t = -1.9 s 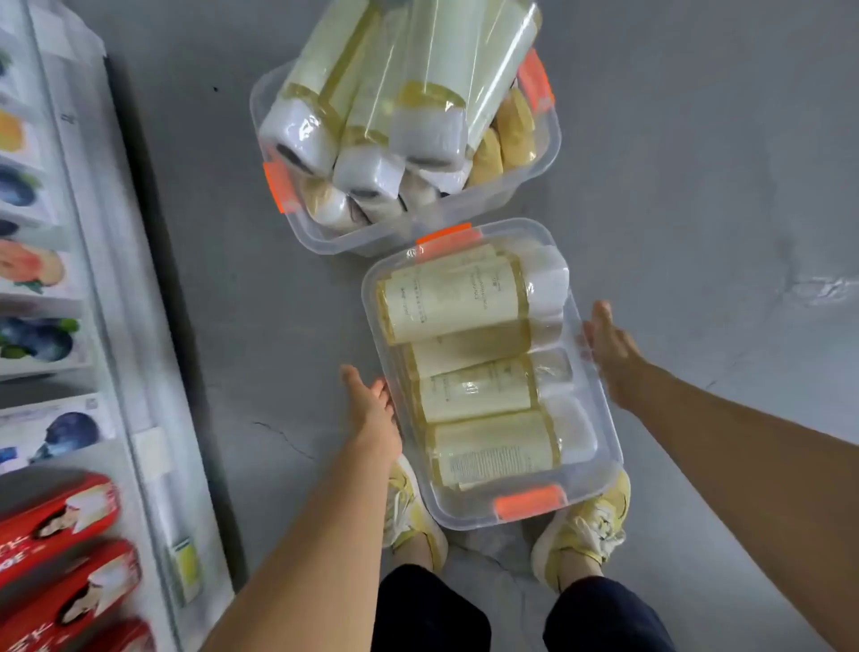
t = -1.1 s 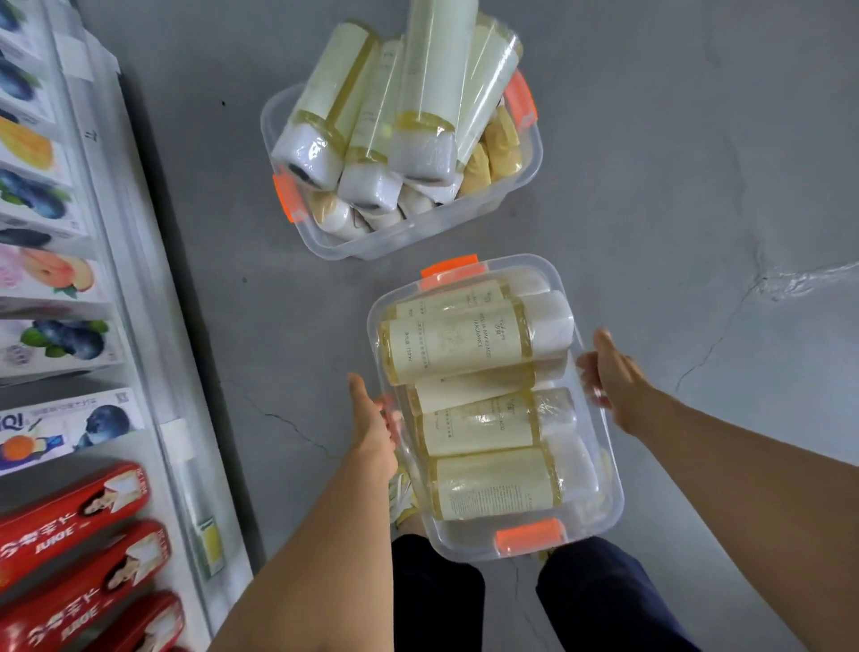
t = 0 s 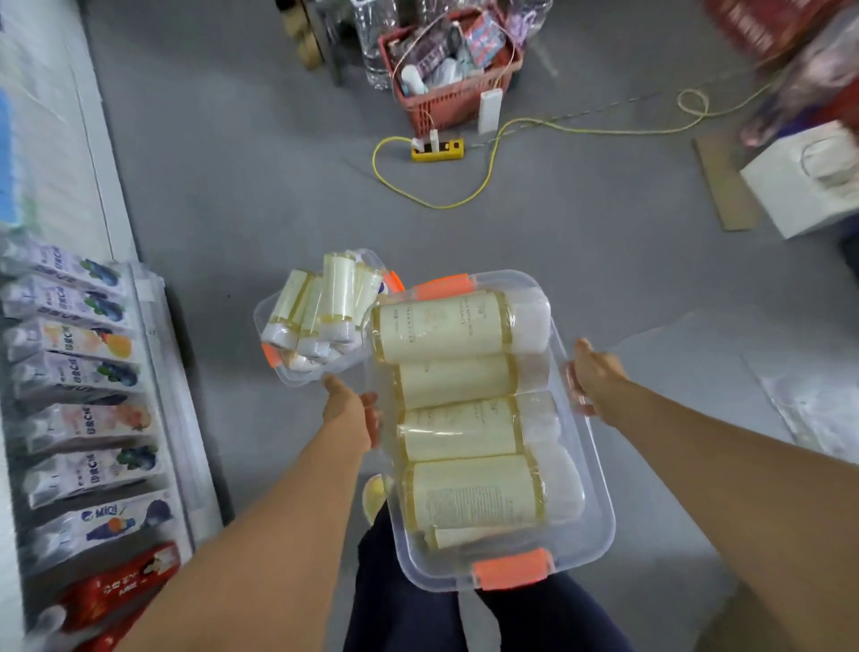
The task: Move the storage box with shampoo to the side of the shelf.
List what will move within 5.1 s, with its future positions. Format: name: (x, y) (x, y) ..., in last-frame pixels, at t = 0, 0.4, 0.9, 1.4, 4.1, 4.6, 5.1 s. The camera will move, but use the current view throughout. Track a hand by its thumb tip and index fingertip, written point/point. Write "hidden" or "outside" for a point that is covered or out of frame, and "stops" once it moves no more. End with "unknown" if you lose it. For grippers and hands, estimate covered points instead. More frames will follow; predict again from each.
clear storage box with neatly stacked bottles: (486, 430) (484, 320) (417, 162) (376, 7) outside outside outside
left hand: (326, 375)/(380, 398) (317, 271)/(381, 295) (251, 130)/(315, 140) (202, 10)/(264, 8) outside outside outside
right hand: (578, 342)/(564, 367) (574, 223)/(561, 249) (477, 57)/(476, 89) outside unknown

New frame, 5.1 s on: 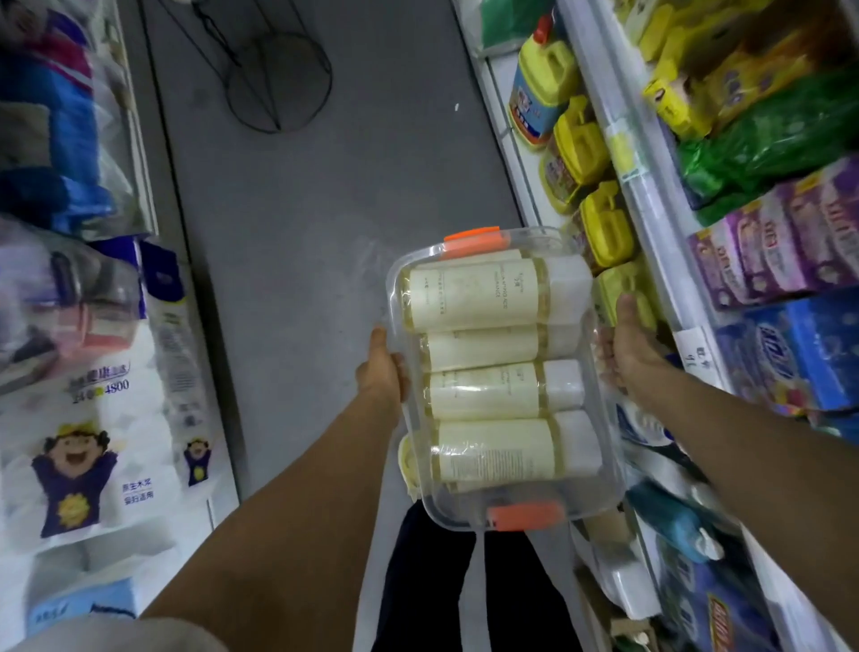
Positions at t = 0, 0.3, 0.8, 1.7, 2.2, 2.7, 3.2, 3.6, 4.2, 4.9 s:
clear storage box with neatly stacked bottles: (503, 379) (503, 372) (507, 372) (501, 372) (496, 375) (501, 381) (512, 422) (512, 422) (512, 422) hidden
left hand: (382, 326)/(405, 358) (390, 320)/(414, 352) (401, 319)/(411, 354) (419, 384)/(418, 400) (419, 386)/(422, 401) (414, 370)/(413, 379) (442, 326)/(450, 335) outside unknown
right hand: (626, 288)/(593, 340) (601, 289)/(580, 333) (587, 302)/(585, 324) (596, 378)/(591, 401) (591, 388)/(587, 408) (606, 394)/(611, 400) (685, 444)/(673, 446) outside unknown

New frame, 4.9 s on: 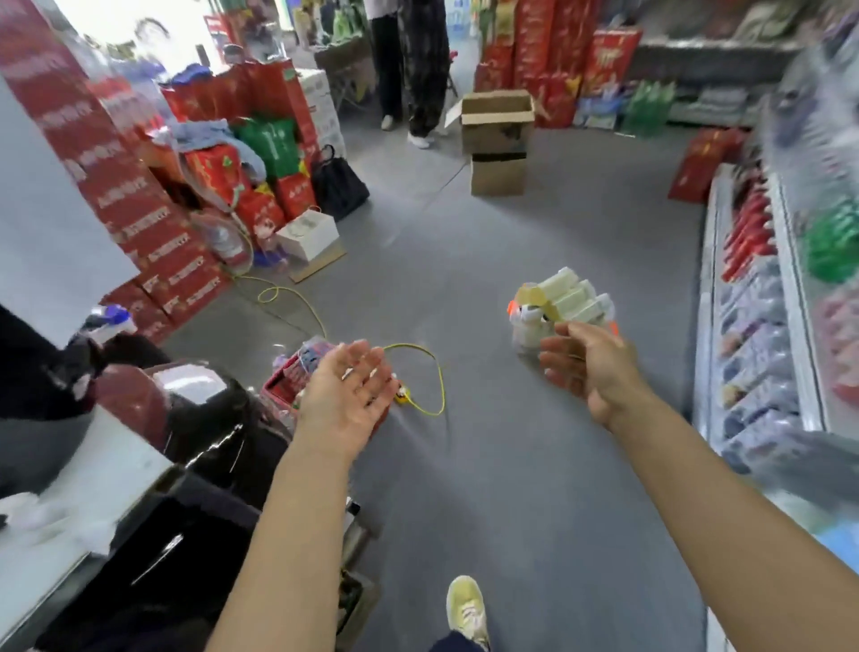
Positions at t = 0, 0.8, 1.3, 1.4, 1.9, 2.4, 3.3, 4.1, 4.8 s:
clear storage box with heaped bottles and tubes: (557, 320) (557, 320) (557, 320) (557, 320) (557, 320) (561, 322) (560, 330) (564, 315) (557, 279)
pale yellow shampoo bottle with white cap: (591, 312) (591, 312) (591, 312) (591, 312) (591, 312) (591, 312) (587, 321) (592, 303) (590, 259)
left hand: (353, 345)/(370, 347) (515, 217)/(525, 217) (534, 203)/(542, 205) (540, 205)/(546, 208) (537, 246)/(545, 253) (521, 283)/(518, 293) (524, 288)/(520, 308) (520, 277)/(521, 299) (501, 240)/(503, 266)
right hand: (568, 323)/(555, 326) (644, 227)/(639, 224) (643, 210)/(636, 210) (641, 214)/(633, 215) (623, 259)/(617, 259) (619, 304)/(619, 318) (610, 312)/(605, 325) (617, 289)/(611, 304) (614, 243)/(610, 264)

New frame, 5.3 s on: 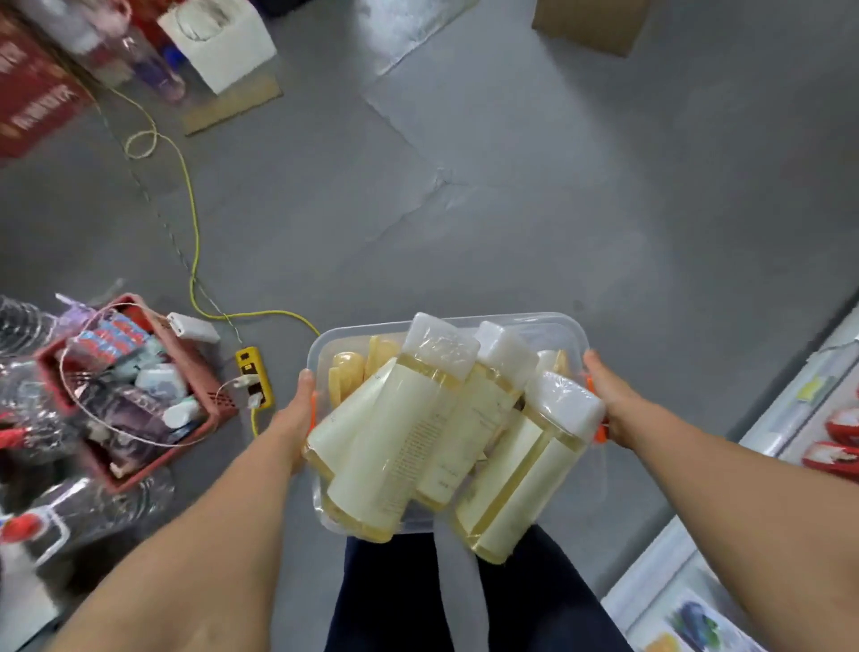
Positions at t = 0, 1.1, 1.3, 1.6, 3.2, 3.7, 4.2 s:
clear storage box with heaped bottles and tubes: (456, 423) outside outside outside outside outside outside
pale yellow shampoo bottle with white cap: (528, 468) outside outside outside outside outside outside
left hand: (308, 370)/(330, 403) outside outside outside outside unknown
right hand: (586, 348)/(571, 380) (215, 560)/(243, 578) (133, 634)/(185, 632) outside unknown

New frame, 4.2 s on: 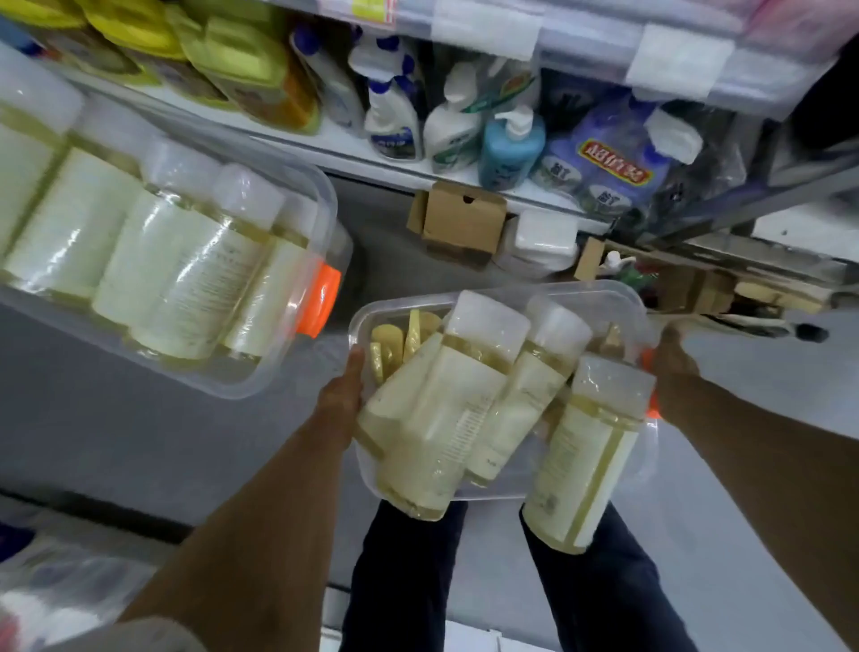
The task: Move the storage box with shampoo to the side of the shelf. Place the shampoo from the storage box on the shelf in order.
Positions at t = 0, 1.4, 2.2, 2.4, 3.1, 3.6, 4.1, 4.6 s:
clear storage box with heaped bottles and tubes: (503, 397) (478, 328) (481, 339) stops
pale yellow shampoo bottle with white cap: (588, 454) (530, 394) (529, 388) (527, 386) (570, 377) (576, 308) (506, 57) hidden
left hand: (363, 337)/(377, 380) (378, 276)/(384, 300) unknown
right hand: (670, 320)/(636, 351) (606, 313)/(585, 333) unknown

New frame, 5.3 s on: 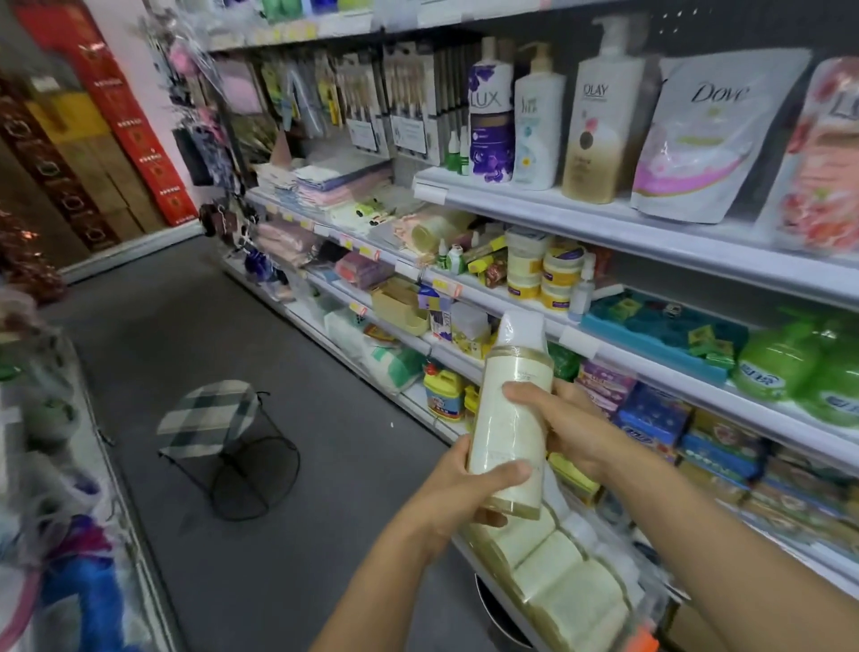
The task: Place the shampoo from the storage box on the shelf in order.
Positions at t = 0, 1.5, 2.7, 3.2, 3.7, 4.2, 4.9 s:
pale yellow shampoo bottle with white cap: (513, 417) (405, 147) outside outside outside outside outside
left hand: (532, 467)/(508, 439) (393, 168)/(412, 156) outside outside outside outside outside
right hand: (501, 389)/(507, 380) (396, 148)/(429, 126) outside outside outside outside outside

